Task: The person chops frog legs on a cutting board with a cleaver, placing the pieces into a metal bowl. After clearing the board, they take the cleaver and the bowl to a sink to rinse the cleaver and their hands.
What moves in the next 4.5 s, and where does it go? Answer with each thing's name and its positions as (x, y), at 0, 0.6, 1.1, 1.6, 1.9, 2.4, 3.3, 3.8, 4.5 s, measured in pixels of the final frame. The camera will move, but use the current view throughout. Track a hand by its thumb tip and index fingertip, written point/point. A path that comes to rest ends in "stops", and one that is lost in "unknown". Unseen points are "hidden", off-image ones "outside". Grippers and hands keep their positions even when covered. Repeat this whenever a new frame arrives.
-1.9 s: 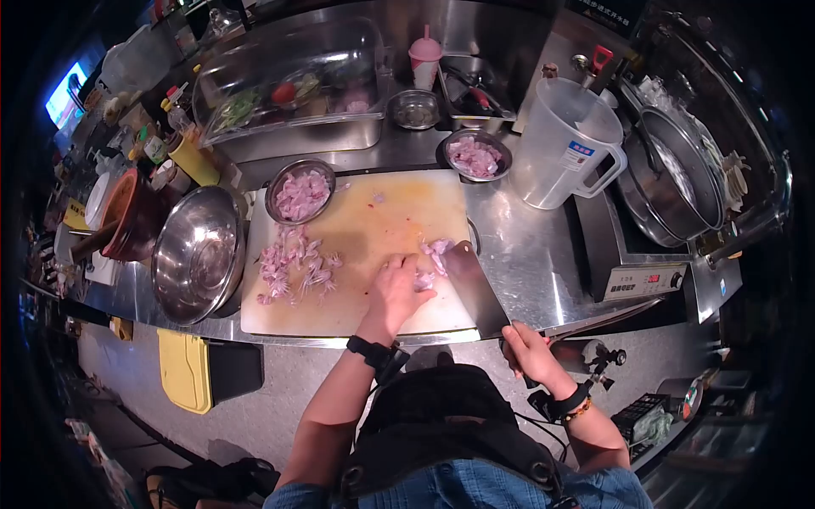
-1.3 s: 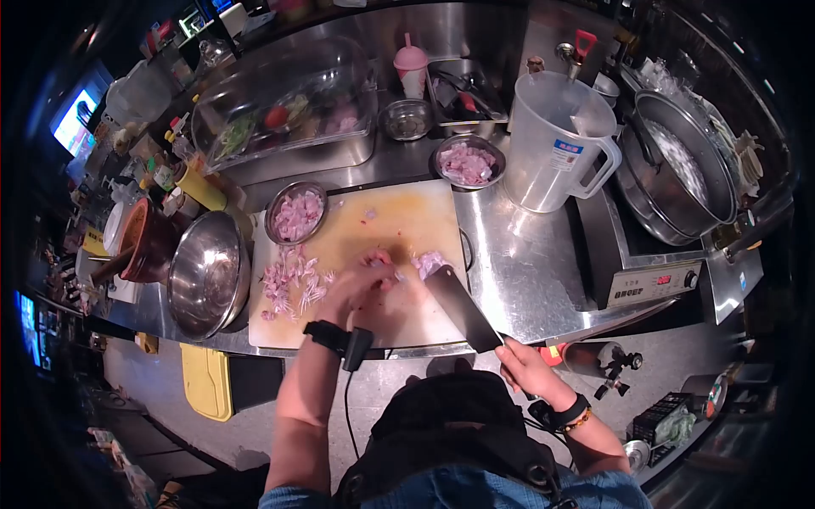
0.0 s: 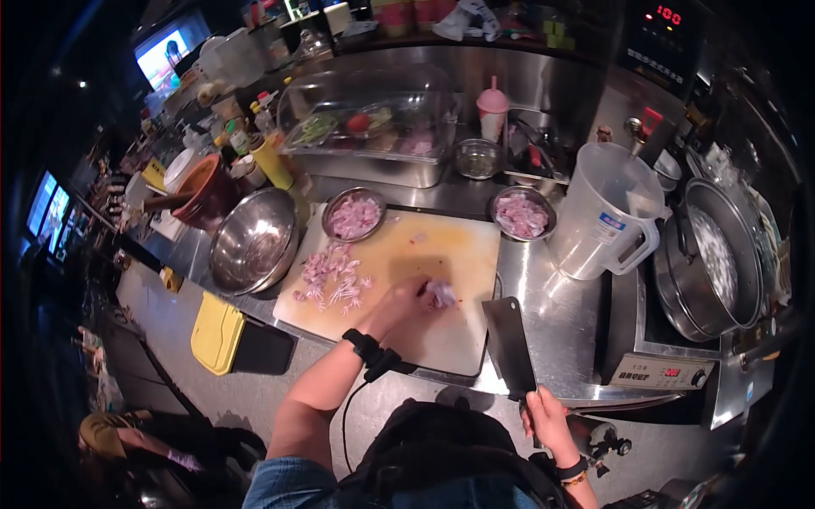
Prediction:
steel cleaver: (509, 347) (434, 317) (425, 338) (384, 304) (391, 283) (403, 319) (412, 269) (430, 328) (441, 289)
raw frog legs: (441, 294) (413, 305) (402, 315) (392, 319) (402, 317) (396, 324) (401, 327) (386, 315) (408, 315)
left hand: (434, 295)/(434, 287) (388, 316)/(386, 314) (372, 314)/(373, 310) (367, 317)/(367, 314) (375, 325)/(375, 323) (359, 321)/(357, 321) (372, 342)/(368, 340) (350, 317)/(349, 317) (386, 336)/(385, 336)
right hand: (531, 393)/(530, 408) (462, 359)/(471, 365) (452, 373)/(462, 373) (410, 339)/(420, 334) (420, 331)/(429, 324) (425, 357)/(438, 346) (438, 330)/(447, 326) (453, 367)/(465, 362) (464, 334)/(473, 328)

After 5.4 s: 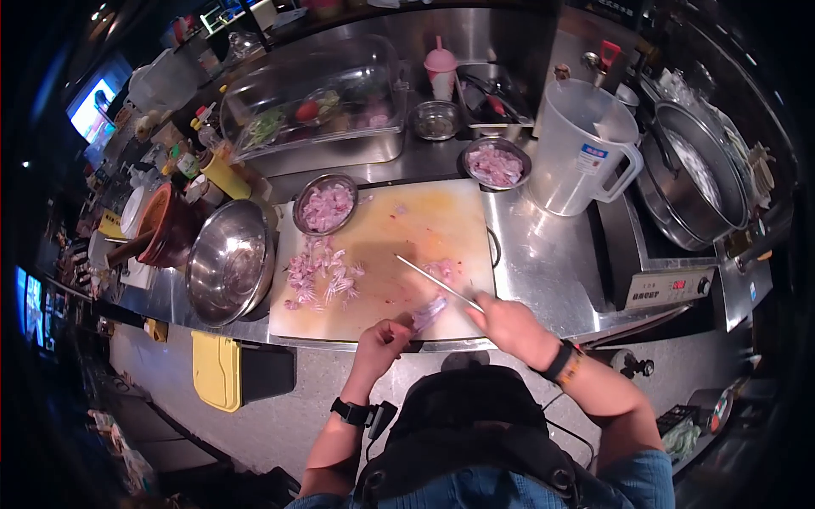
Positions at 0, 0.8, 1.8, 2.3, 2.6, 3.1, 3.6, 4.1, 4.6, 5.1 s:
steel cleaver: (437, 282) (450, 245) (392, 268) (400, 283) (434, 273) (426, 269) (401, 218) (420, 298) (419, 308) (443, 273)
raw frog legs: (428, 313) (411, 284) (404, 299) (402, 312) (381, 310) (413, 292) (408, 295) (406, 310) (402, 315) (416, 298)
left hand: (405, 332)/(403, 333) (413, 317)/(411, 314) (390, 322)/(388, 316) (397, 342)/(397, 337) (375, 324)/(374, 320) (419, 325)/(417, 316) (413, 328)/(410, 324) (387, 323)/(385, 321) (387, 325)/(387, 323) (402, 320)/(401, 316)
right hand: (472, 312)/(482, 303) (482, 297)/(487, 299) (421, 301)/(434, 293) (433, 317)/(445, 308) (464, 311)/(473, 315) (462, 317)/(469, 323) (431, 295)/(438, 282) (449, 338)/(463, 330) (450, 344)/(463, 336) (470, 322)/(476, 322)

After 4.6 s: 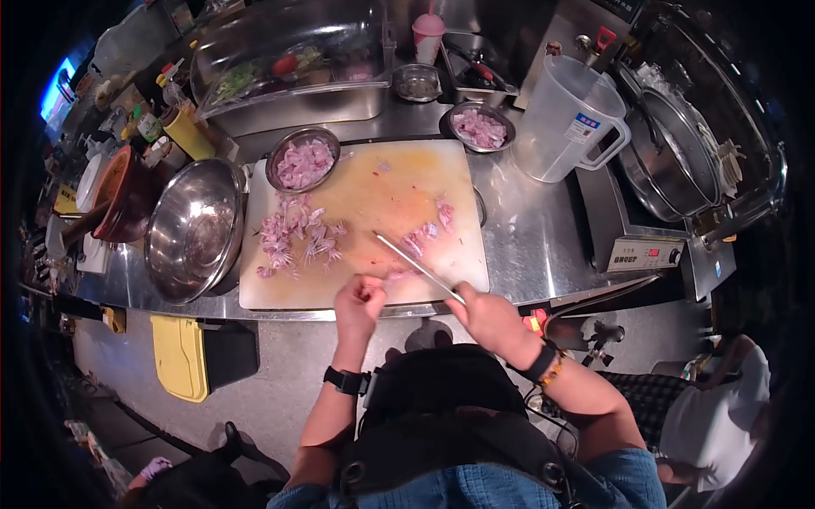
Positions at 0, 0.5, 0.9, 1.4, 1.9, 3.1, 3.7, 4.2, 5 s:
steel cleaver: (416, 266) (443, 227) (405, 239) (401, 239) (434, 217) (387, 254) (384, 248) (375, 262) (488, 216)
raw frog legs: (393, 276) (409, 256) (406, 261) (394, 261) (409, 259) hidden hidden hidden hidden
left hand: (377, 288)/(377, 285) (395, 280)/(392, 276) (392, 287)/(391, 284) (387, 284)/(385, 282) (402, 271)/(401, 267) (410, 291)/(403, 282) (346, 263)/(341, 252) (362, 261)/(358, 256) (418, 208)/(421, 202)
right hand: (453, 302)/(463, 295) (474, 278)/(476, 279) (446, 274)/(450, 268) (439, 269)/(441, 255) (469, 266)/(471, 271) (430, 293)/(435, 283) (426, 282)/(428, 274) (416, 298)/(418, 282) (506, 283)/(508, 271)

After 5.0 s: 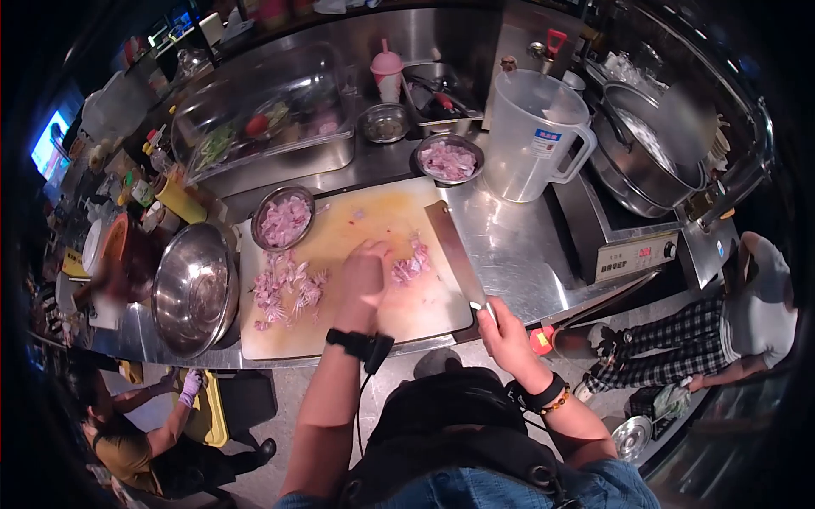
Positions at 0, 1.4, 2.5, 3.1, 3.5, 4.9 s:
steel cleaver: (455, 253) (429, 285) (366, 294) (379, 298) (438, 244) (438, 246)
pile of chopped frog pieces: (411, 263) (411, 263) (411, 263) (411, 263) (411, 263) (408, 234)
left hand: (387, 255)/(390, 248) (355, 253)/(354, 246) (376, 327)/(376, 326) (335, 311)/(333, 307) (376, 268)/(380, 250) (418, 254)/(397, 223)
right hand: (480, 316)/(483, 303) (455, 316)/(456, 321) (415, 328)/(418, 322) (421, 327)/(430, 331) (466, 288)/(471, 286) (467, 288)/(466, 294)

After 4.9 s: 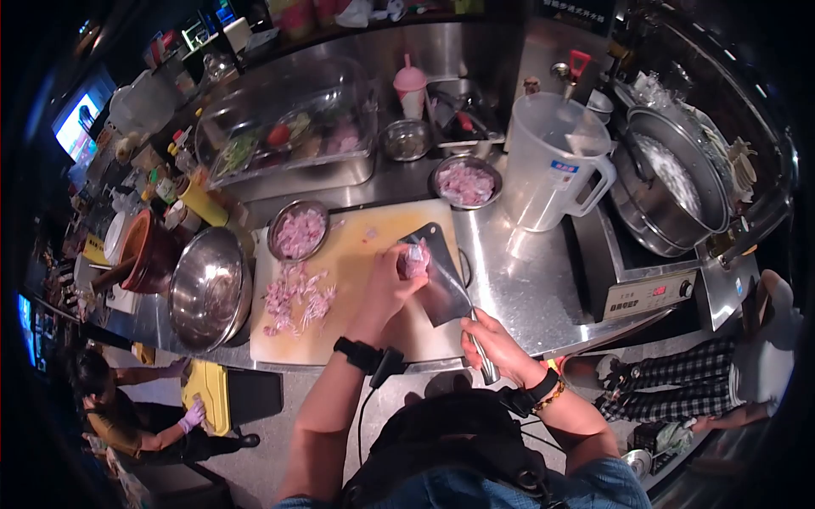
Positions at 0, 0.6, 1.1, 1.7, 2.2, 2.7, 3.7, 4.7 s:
steel cleaver: (439, 277) (510, 206) (455, 251) (377, 264) (415, 249) (357, 255) (379, 262) (391, 268)
small metal bowl of frog pieces: (298, 232) (298, 232) (298, 232) (298, 232) (298, 232) (295, 231) (260, 325) (288, 329)
pile of chopped frog pieces: (415, 260) (463, 182) stops
left hand: (422, 281)/(404, 249) (465, 183)/(458, 178) (347, 311)/(338, 296) (269, 343)/(255, 325) (274, 254)/(262, 244) (278, 247)/(279, 253) (241, 344)/(245, 337) (278, 363)/(274, 355)
right hand: (464, 322)/(463, 327) (522, 254)/(521, 250) (482, 288)/(483, 295) (383, 299)/(387, 303) (415, 279)/(418, 292) (369, 275)/(377, 286) (378, 319)/(391, 310) (482, 196)/(476, 201)

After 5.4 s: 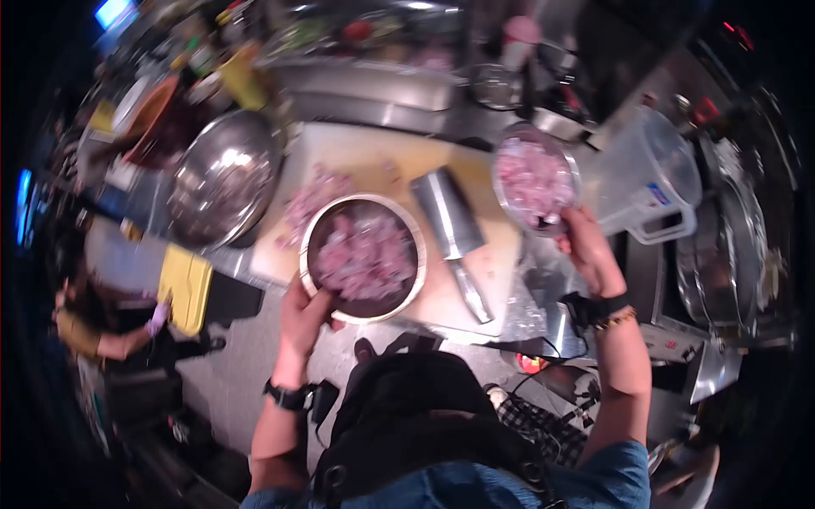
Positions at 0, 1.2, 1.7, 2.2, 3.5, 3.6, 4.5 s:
steel cleaver: (450, 216) (450, 216) (450, 216) (450, 216) (450, 216) (450, 216) (466, 226)
small metal bowl of frog pieces: (363, 258) hidden (143, 257) (150, 213) hidden hidden (131, 222)
small metal bowl of frog pieces: (536, 179) (153, 329) (142, 242) (146, 202) hidden hidden (123, 210)
pile of chopped frog pieces: (535, 178) (153, 329) (142, 242) (146, 201) hidden hidden (123, 209)
left hand: (330, 288)/(330, 269) (173, 351)/(173, 341) (146, 265)/(150, 264) (147, 225)/(151, 225) unknown
right hand: (564, 208)/(558, 207) (168, 316)/(174, 292) (199, 281)/(206, 280) (197, 294)/(202, 291) unknown

